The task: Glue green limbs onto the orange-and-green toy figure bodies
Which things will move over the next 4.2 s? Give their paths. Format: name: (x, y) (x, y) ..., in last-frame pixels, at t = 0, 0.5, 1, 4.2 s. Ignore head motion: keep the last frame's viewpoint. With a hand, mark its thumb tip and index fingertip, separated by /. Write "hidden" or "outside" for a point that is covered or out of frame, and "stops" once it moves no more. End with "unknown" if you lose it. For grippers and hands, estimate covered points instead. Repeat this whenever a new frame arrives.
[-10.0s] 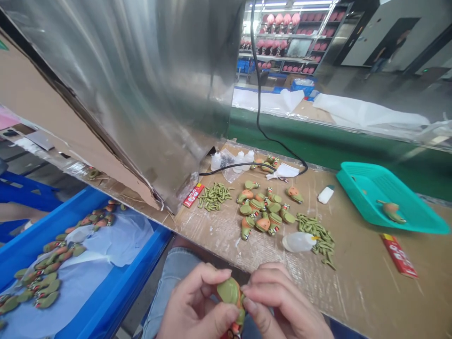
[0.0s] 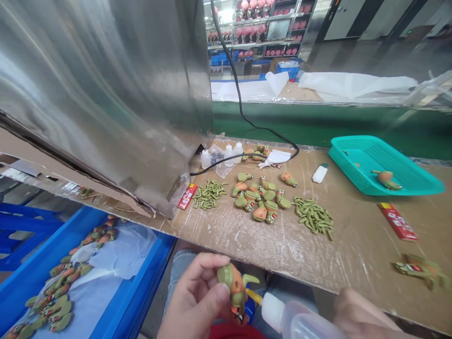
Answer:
orange-and-green toy figure: (232, 287) (232, 288) (227, 278) (239, 308)
green toy limb: (250, 279) (249, 278) (243, 268) hidden
left hand: (228, 285)/(227, 264) (226, 283)/(226, 263) (224, 272)/(222, 256) (241, 313)/(234, 287)

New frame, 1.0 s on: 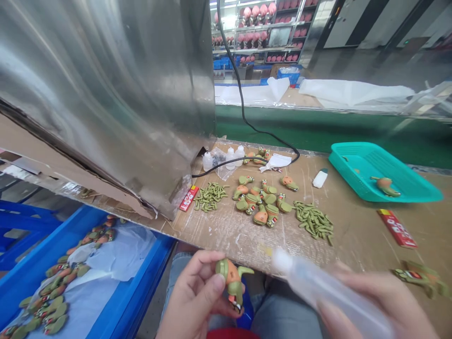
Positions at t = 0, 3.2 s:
orange-and-green toy figure: (230, 281) (242, 310)
left hand: (226, 274)/(224, 258) (244, 315)/(237, 289)

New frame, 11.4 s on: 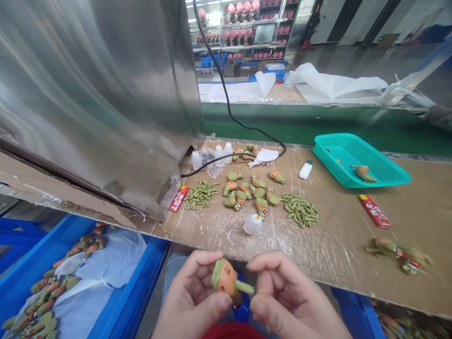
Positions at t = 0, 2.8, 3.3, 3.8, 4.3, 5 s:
orange-and-green toy figure: (226, 280) (210, 284) (210, 285) (206, 276) (184, 266) (162, 270)
clear glue bottle with yellow nozzle: (253, 224) hidden hidden (282, 264) (262, 220) (262, 220)
green toy limb: (244, 287) (227, 274) (228, 276) (221, 265) (197, 254) (176, 258)
left hand: (230, 296)/(222, 258) (206, 290)/(204, 264) (208, 291)/(205, 265) (204, 275)/(200, 256) (183, 257)/(182, 248) (155, 264)/(162, 248)

